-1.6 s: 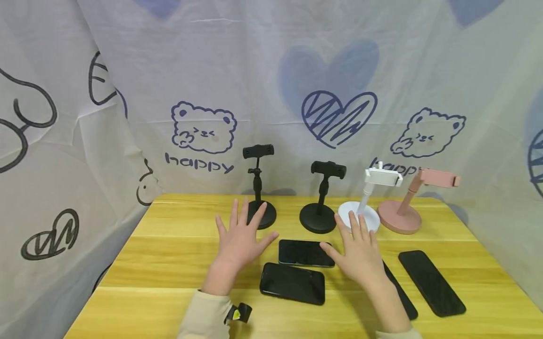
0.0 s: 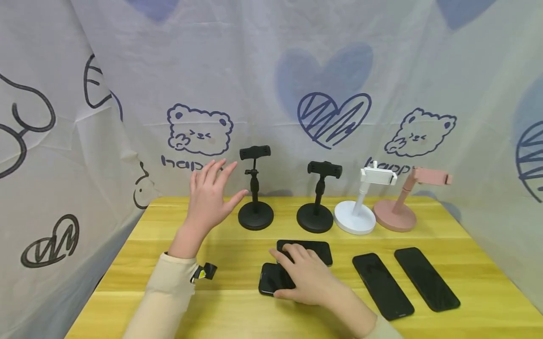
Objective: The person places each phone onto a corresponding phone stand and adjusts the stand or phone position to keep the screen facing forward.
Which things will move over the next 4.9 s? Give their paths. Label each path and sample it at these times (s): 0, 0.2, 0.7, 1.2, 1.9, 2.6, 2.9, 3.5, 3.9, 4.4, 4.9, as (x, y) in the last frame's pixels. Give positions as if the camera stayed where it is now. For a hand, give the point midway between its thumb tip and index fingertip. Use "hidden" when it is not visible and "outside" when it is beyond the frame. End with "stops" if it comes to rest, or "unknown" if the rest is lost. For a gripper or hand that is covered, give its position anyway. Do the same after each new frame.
black smartphone: (288, 282) (288, 282) (288, 284) (288, 286) (289, 293) (283, 283) (282, 281) (280, 262) (277, 246) (275, 221) (274, 200)
left hand: (241, 178) (241, 176) (242, 171) (244, 157) stops
right hand: (270, 266) (269, 270) (270, 275) (270, 277) (261, 280) (260, 272) (259, 272) (260, 252) (259, 234) (258, 215) (259, 192)

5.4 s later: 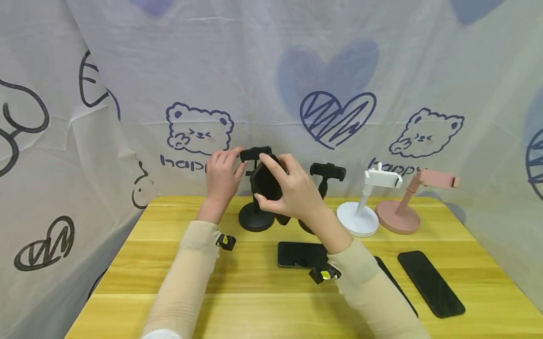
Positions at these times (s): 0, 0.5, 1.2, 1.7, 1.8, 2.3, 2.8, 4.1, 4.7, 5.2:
black smartphone: (271, 188) (265, 165) (257, 154) (256, 150) (256, 148) (257, 150) (256, 151) (261, 152) (261, 152) (257, 151)
right hand: (258, 176) (256, 152) (250, 139) (248, 131) stops

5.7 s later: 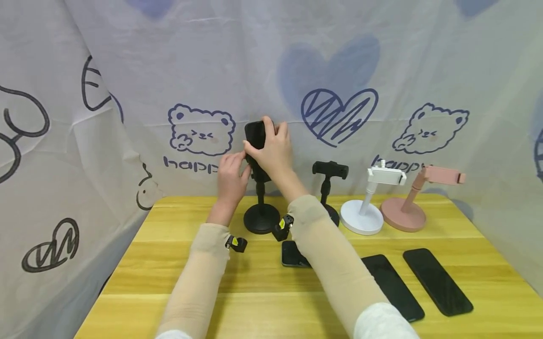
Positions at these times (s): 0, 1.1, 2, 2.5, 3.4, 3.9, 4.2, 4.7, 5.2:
tall black phone stand: (260, 195) (271, 221) stops
left hand: (248, 158) (243, 163) (236, 172) (246, 176) (263, 187) (275, 191) (280, 191) (291, 189) (292, 188)
right hand: (253, 132) (260, 134) (274, 156) (283, 179) (285, 218) (288, 233) (292, 241) (296, 248) (298, 250)

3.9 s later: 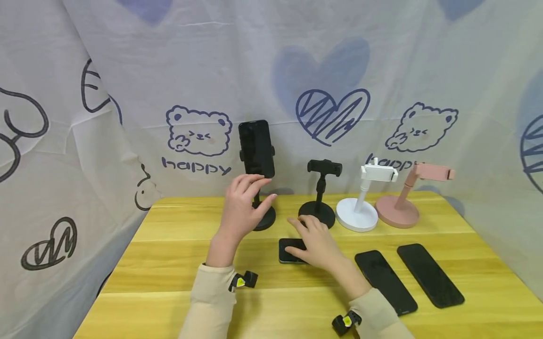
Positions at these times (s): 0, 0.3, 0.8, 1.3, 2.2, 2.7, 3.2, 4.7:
black smartphone with light blue edge: (303, 251) (303, 251) (305, 252) (306, 255) (306, 256) (310, 242) (321, 227) (342, 201)
left hand: (271, 189) (276, 189) (287, 187) (288, 186) (296, 174) (302, 168) (308, 167) (313, 168)
right hand: (284, 230) (288, 239) (293, 245) (295, 248) (295, 249) (300, 235) (309, 223) (328, 192)

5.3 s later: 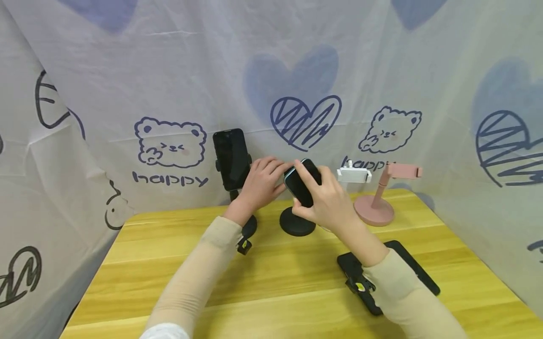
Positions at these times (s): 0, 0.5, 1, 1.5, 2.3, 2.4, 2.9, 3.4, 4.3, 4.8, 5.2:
black smartphone with light blue edge: (308, 189) (309, 178) (325, 161) (316, 159) (305, 164) (305, 164) (306, 165) (312, 165) (304, 165) stops
left hand: (287, 173) (285, 172) (288, 172) (290, 172) (293, 175) (293, 174) (295, 173) (299, 174) (291, 172) stops
right hand: (293, 180) (295, 171) (313, 148) (307, 144) (296, 150) (296, 150) (298, 151) (303, 151) (295, 150) stops

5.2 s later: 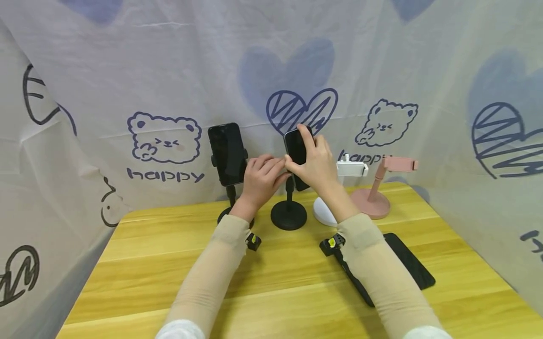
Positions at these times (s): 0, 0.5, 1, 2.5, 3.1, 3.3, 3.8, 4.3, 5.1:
left hand: (286, 168) (287, 167) (287, 167) (288, 171) (287, 169) (284, 169) (279, 168) (277, 170) (270, 175)
right hand: (290, 143) (292, 143) (294, 143) (294, 141) (292, 139) (291, 139) (289, 140) (287, 145) (297, 156)

